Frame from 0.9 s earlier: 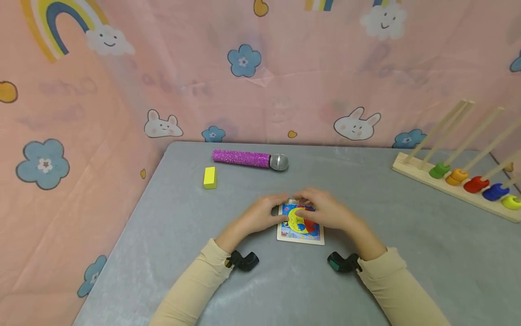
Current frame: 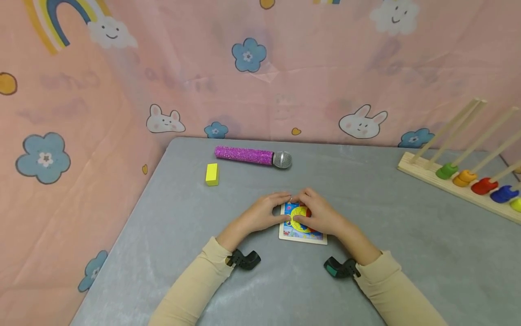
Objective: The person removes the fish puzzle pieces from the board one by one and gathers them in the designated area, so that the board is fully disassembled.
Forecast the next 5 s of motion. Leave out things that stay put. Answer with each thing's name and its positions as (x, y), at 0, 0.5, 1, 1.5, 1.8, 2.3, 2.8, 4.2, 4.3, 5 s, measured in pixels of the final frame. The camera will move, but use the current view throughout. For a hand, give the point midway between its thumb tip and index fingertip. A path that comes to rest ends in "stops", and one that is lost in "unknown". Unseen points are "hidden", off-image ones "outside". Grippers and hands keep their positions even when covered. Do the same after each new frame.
blue corner puzzle piece with yellow patch: (291, 207) (291, 207) (291, 207) (294, 206) (298, 204) (331, 195) (363, 190) stops
right hand: (299, 209) (299, 209) (299, 207) (301, 205) (306, 202) (339, 194) (369, 188) (375, 188) (375, 187) (340, 193)

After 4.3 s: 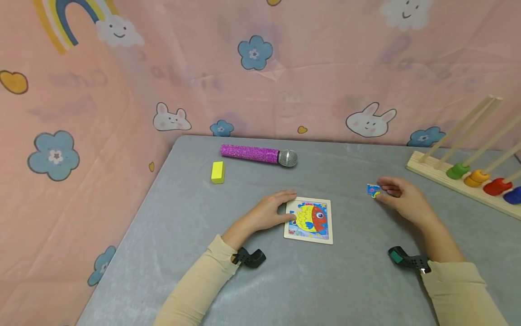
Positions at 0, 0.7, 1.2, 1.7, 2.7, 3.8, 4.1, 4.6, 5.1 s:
yellow, pink and red edge puzzle piece: (309, 206) (309, 206) (309, 206) (309, 206) (309, 206) (308, 206) (310, 205) (314, 203) (324, 201)
right hand: (383, 186) (346, 192) (318, 198) (310, 204) (309, 211) (313, 206) (315, 205) (318, 202) (330, 199)

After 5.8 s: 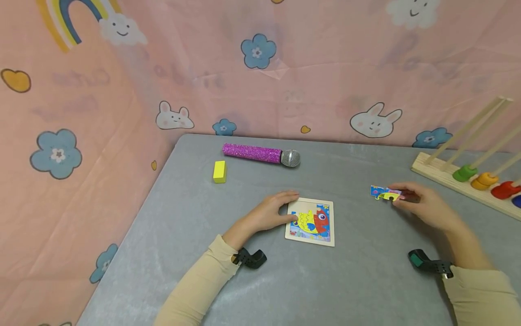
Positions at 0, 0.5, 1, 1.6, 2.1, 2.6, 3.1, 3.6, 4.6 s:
yellow, pink and red edge puzzle piece: (390, 195) (404, 195) stops
right hand: (395, 193) (408, 194) (409, 194) (411, 190) (383, 190) (344, 194) (325, 204) (324, 213) (325, 211)

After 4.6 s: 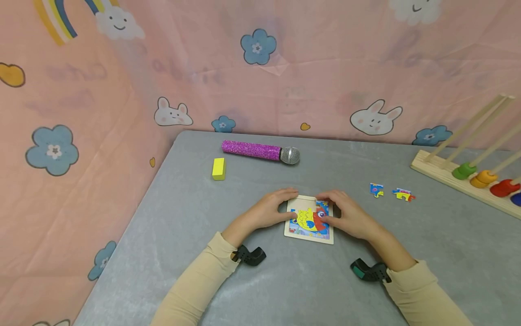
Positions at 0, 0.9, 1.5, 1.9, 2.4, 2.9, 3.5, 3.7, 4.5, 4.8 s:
blue and red corner puzzle piece: (322, 207) (323, 208) (325, 205) (330, 203) (329, 206) (331, 205) (361, 196) (379, 193) (429, 201) (429, 201)
right hand: (324, 209) (328, 206) (329, 203) (334, 201) (336, 205) (338, 204) (366, 194) (385, 191) (431, 198) (430, 198)

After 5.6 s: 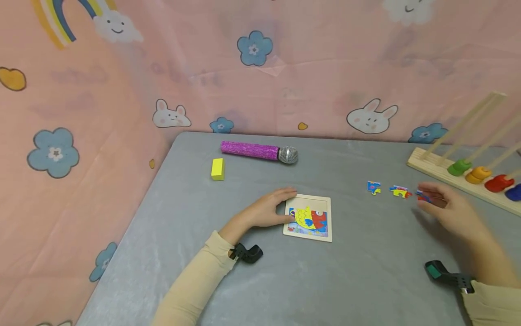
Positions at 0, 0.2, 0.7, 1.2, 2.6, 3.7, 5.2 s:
yellow and blue fish tail puzzle piece: (296, 216) (296, 216) (296, 216) (296, 216) (296, 215) (300, 212) (376, 205)
right hand: (422, 193) (404, 194) (348, 200) (311, 208) (301, 214) (304, 210) (378, 204)

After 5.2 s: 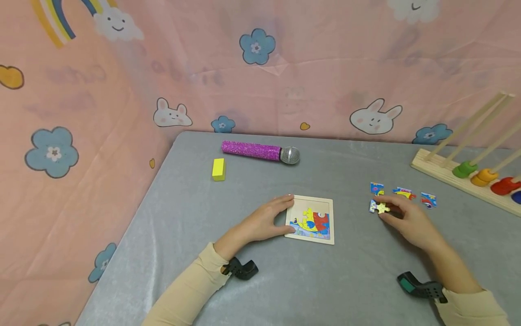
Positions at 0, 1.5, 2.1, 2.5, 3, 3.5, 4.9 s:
right hand: (381, 206) (379, 203) (352, 208) (327, 210) (316, 214) stops

